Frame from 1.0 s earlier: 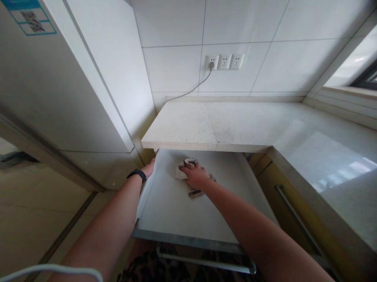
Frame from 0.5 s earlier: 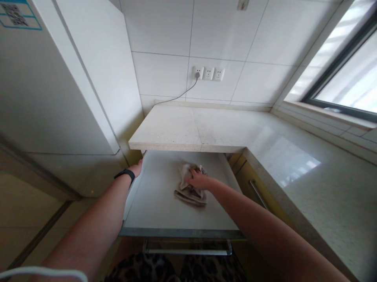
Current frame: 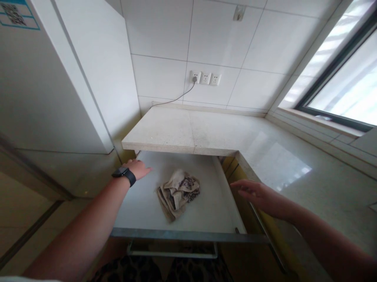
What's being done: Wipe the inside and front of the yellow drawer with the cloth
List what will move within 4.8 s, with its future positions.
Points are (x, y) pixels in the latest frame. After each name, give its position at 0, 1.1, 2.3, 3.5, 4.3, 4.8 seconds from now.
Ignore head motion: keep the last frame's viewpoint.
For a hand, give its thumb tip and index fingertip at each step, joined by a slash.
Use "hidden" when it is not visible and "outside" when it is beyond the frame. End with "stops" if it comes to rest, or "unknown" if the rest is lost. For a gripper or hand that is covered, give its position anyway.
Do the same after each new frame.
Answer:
beige and brown patterned cloth: (178, 193) (212, 176) (208, 194) (197, 181) (198, 180) (168, 165)
left hand: (158, 171)/(147, 169) (216, 169)/(216, 165) (209, 198)/(222, 192) (202, 189)/(208, 178) (204, 186)/(207, 174) (175, 163)/(173, 156)
right hand: (239, 192)/(231, 187) (241, 178)/(235, 178) (239, 190)/(233, 190) (237, 193)/(232, 194) (237, 197)/(232, 197) (238, 199)/(232, 198)

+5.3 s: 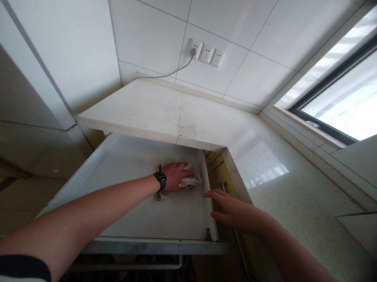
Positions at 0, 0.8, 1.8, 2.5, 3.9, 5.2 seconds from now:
beige and brown patterned cloth: (183, 180) hidden (189, 168) (183, 176) (187, 185) (185, 191)
right hand: (214, 215)/(204, 197) (214, 216)/(205, 200) (214, 218)/(205, 204) stops

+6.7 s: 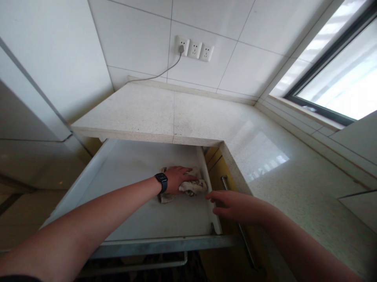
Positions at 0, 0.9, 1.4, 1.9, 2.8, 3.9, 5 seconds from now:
beige and brown patterned cloth: (186, 186) (189, 187) (189, 185) (176, 167) (185, 191) (182, 225) (190, 224)
left hand: (186, 195)/(198, 180) (191, 198)/(199, 180) (190, 191)/(198, 177) (177, 172)/(183, 161) (184, 194)/(197, 187) (178, 243)/(189, 237) (189, 249)/(206, 236)

